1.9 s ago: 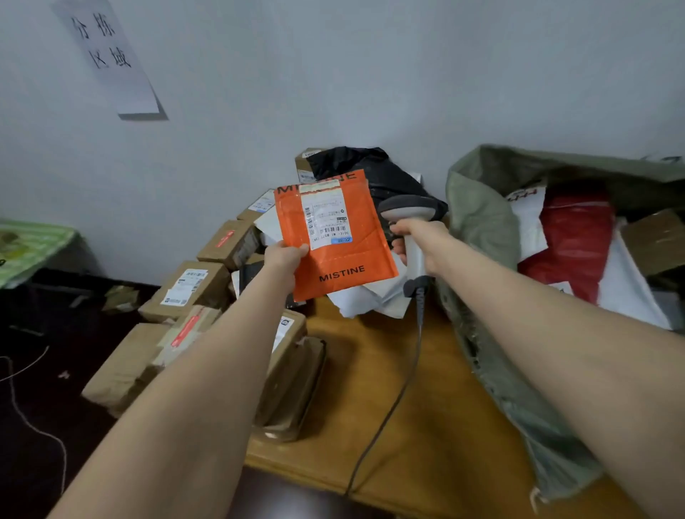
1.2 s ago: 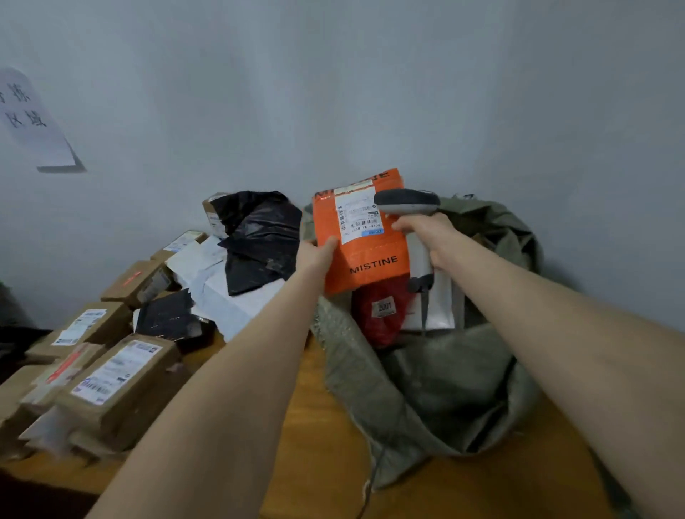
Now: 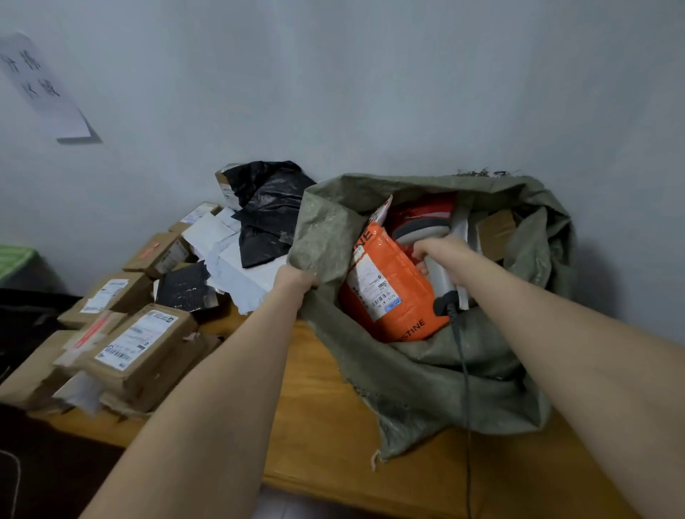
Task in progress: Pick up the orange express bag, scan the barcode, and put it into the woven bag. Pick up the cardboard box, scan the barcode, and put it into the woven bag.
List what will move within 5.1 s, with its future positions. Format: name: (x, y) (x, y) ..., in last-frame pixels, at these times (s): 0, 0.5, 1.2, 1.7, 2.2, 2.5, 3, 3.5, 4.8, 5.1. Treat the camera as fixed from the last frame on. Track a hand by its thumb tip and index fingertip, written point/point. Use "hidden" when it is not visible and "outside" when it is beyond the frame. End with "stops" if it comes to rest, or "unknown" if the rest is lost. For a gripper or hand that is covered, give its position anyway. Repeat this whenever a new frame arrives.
grey corded barcode scanner: (432, 257) (382, 260) (233, 300) (214, 293) (227, 240) (232, 241) (226, 259) (193, 237) (139, 239) (140, 238)
green woven bag: (433, 310) (445, 286) stops
small oblong cardboard box with label: (139, 347) (139, 347) (139, 347) (165, 339) (178, 264) (203, 262) (201, 261) (164, 245) (142, 235) (142, 235)
left hand: (318, 281)/(303, 276) (285, 277)/(279, 272) (146, 298)/(142, 297) (165, 297)/(160, 299) (183, 231)/(179, 233) (196, 246)/(200, 244) (197, 247)/(202, 252) (150, 234)/(167, 253) (137, 233)/(140, 233) (136, 232)/(138, 233)
right hand: (413, 262)/(418, 258) (362, 258)/(366, 255) (212, 299)/(225, 298) (195, 292)/(209, 295) (217, 238)/(218, 238) (207, 228)/(239, 236) (206, 251)/(223, 254) (178, 237)/(195, 232) (129, 237)/(129, 239) (130, 237)/(132, 238)

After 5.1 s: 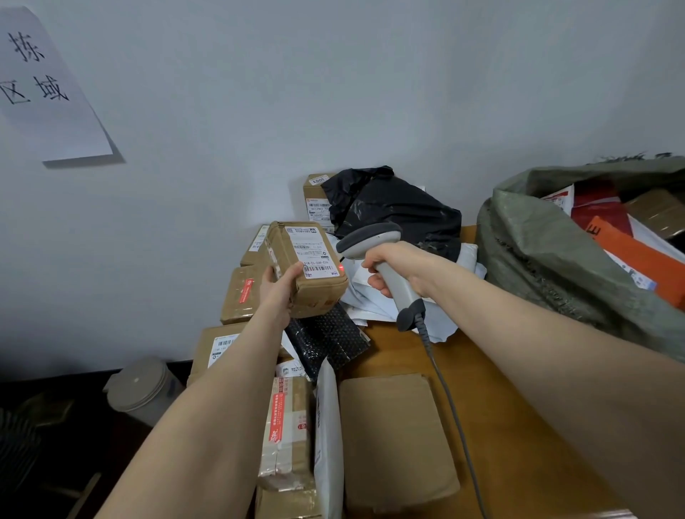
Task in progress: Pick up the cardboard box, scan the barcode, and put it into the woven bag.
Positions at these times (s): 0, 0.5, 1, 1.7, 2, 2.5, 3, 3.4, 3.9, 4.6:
grey corded barcode scanner: (385, 265) (391, 264) (408, 259) (497, 229) (544, 213) outside outside outside outside outside
green woven bag: (589, 260) (589, 260) (589, 260) (589, 260) (589, 260) (589, 260) (589, 260) (617, 301) (606, 294) (592, 300)
small oblong cardboard box with label: (306, 268) (312, 266) (333, 264) (442, 240) (495, 216) (670, 187) outside outside outside outside
left hand: (305, 263)/(276, 267) (312, 263)/(286, 264) (320, 257)/(310, 263) (415, 240)/(401, 255) (461, 214)/(436, 229) (626, 179)/(604, 191) outside outside outside outside
right hand: (366, 266)/(370, 268) (369, 264)/(373, 265) (383, 253)/(387, 257) (472, 225)/(482, 230) (520, 212)/(532, 211) (678, 205)/(663, 206) outside outside outside outside

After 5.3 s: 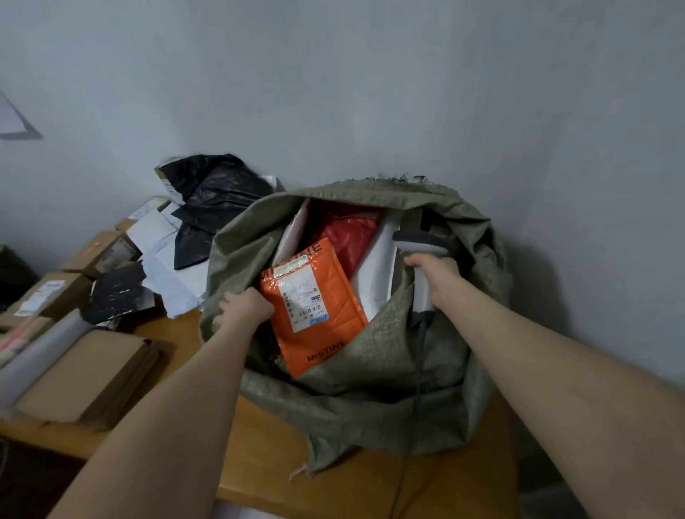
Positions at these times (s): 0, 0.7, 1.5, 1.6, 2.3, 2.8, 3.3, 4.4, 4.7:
grey corded barcode scanner: (423, 270) (393, 198) (375, 185) (365, 195) (208, 278) (131, 330) (126, 363) (146, 328) (132, 301)
green woven bag: (353, 321) (377, 315) (381, 319) (377, 321) (392, 291) stops
flat square cardboard box: (88, 377) (88, 377) (88, 377) (88, 377) (88, 377) (88, 377) (114, 380) (118, 332) (101, 304)
left hand: (267, 310)/(252, 304) (304, 201)/(302, 185) (276, 189)/(284, 192) (268, 201)/(276, 202) (126, 285)/(141, 270) (74, 322)/(77, 321) (93, 338)/(98, 339) (69, 275)/(78, 292) (54, 264)/(66, 267)
right hand: (400, 262)/(411, 265) (370, 185)/(379, 192) (356, 174)/(365, 182) (344, 183)/(353, 187) (187, 267)/(194, 270) (110, 325)/(128, 323) (106, 357)/(129, 359) (127, 313)/(143, 320) (118, 286)/(127, 293)

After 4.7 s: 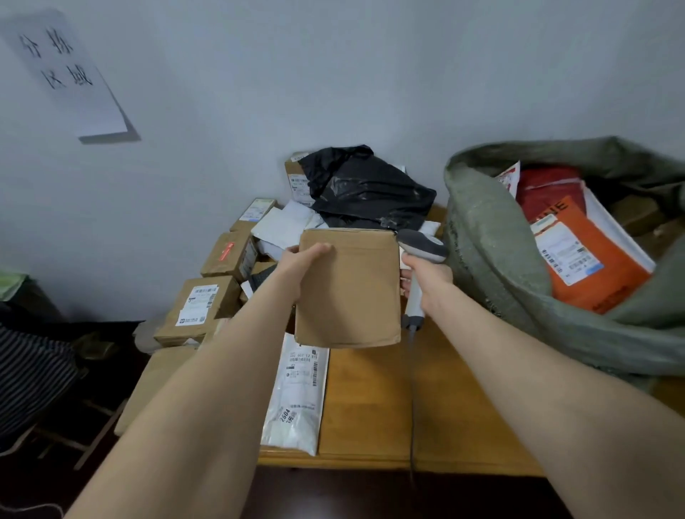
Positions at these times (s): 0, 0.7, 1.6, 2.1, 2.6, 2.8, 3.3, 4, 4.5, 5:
grey corded barcode scanner: (417, 273) (419, 245) (380, 234) (337, 225) (325, 222) (320, 220) (313, 216) (339, 218) (398, 232) (438, 229)
flat square cardboard box: (349, 287) (358, 232) (318, 225) (305, 239) (299, 242) (296, 242) (290, 243) (291, 237) (341, 242) (371, 244)
left hand: (329, 241)/(304, 252) (328, 203)/(329, 196) (296, 233)/(292, 233) (287, 249)/(278, 239) (282, 252)/(272, 243) (279, 252)/(269, 242) (272, 251)/(262, 244) (268, 242)/(264, 245) (325, 244)/(313, 257) (355, 257)/(351, 267)
right hand: (398, 259)/(405, 266) (399, 212)/(409, 236) (357, 219)/(379, 227) (320, 218)/(324, 222) (308, 218)/(310, 220) (303, 218)/(306, 219) (295, 213)/(298, 215) (322, 211)/(323, 214) (372, 215)/(382, 229) (412, 209)/(421, 226)

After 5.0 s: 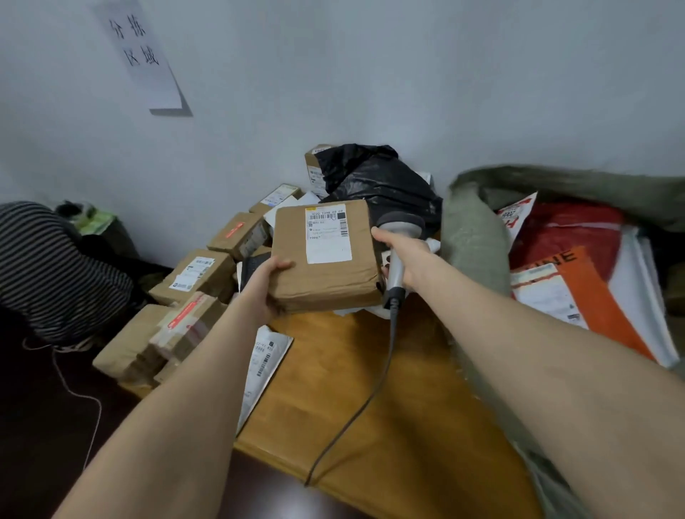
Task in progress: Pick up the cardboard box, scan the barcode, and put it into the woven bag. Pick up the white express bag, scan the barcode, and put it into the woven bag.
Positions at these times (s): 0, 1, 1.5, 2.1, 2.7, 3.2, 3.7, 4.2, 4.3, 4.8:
grey corded barcode scanner: (397, 254) outside outside outside outside (595, 267) (396, 362) (320, 360) (311, 350) (289, 319)
green woven bag: (567, 310) (573, 357) (555, 346) (554, 318) (577, 342) (475, 280) stops
flat square cardboard box: (323, 255) (631, 232) (669, 258) (669, 250) (658, 249) stops
left hand: (296, 266)/(295, 274) (625, 197)/(580, 214) (673, 209)/(605, 219) (683, 237)/(658, 209) (599, 227)/(595, 224) (463, 261)/(472, 271) (310, 364)/(306, 364) (252, 369)/(254, 374) (250, 354)/(251, 357) (237, 315)/(238, 316)
right hand: (365, 227)/(385, 246) outside outside outside outside (573, 263)/(569, 264) (373, 357)/(377, 360) (300, 359)/(305, 358) (290, 347)/(296, 347) (273, 312)/(278, 314)

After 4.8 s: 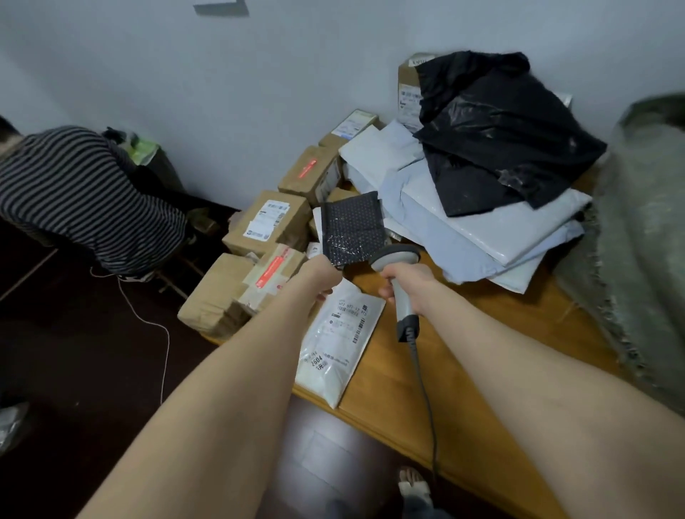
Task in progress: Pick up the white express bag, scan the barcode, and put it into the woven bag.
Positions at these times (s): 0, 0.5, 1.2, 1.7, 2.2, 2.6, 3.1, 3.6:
grey corded barcode scanner: (400, 287) (400, 294) (396, 313) (413, 215) (371, 157) (375, 158) (343, 158) (336, 156)
white express bag with label: (338, 342) (338, 342) (336, 344) (353, 189) (300, 158) (311, 159) (302, 168) (301, 169)
left hand: (334, 276)/(332, 276) (353, 277)/(357, 278) (348, 286)/(352, 283) (351, 158)/(348, 163) (312, 112)/(307, 108) (321, 174)/(328, 171) (310, 171)/(307, 168) (310, 172)/(304, 170)
right hand: (381, 277)/(385, 279) (386, 283)/(392, 286) (383, 303)/(385, 303) (392, 208)/(412, 210) (346, 146)/(358, 151) (356, 155)/(362, 157) (325, 150)/(333, 153) (319, 153)/(321, 154)

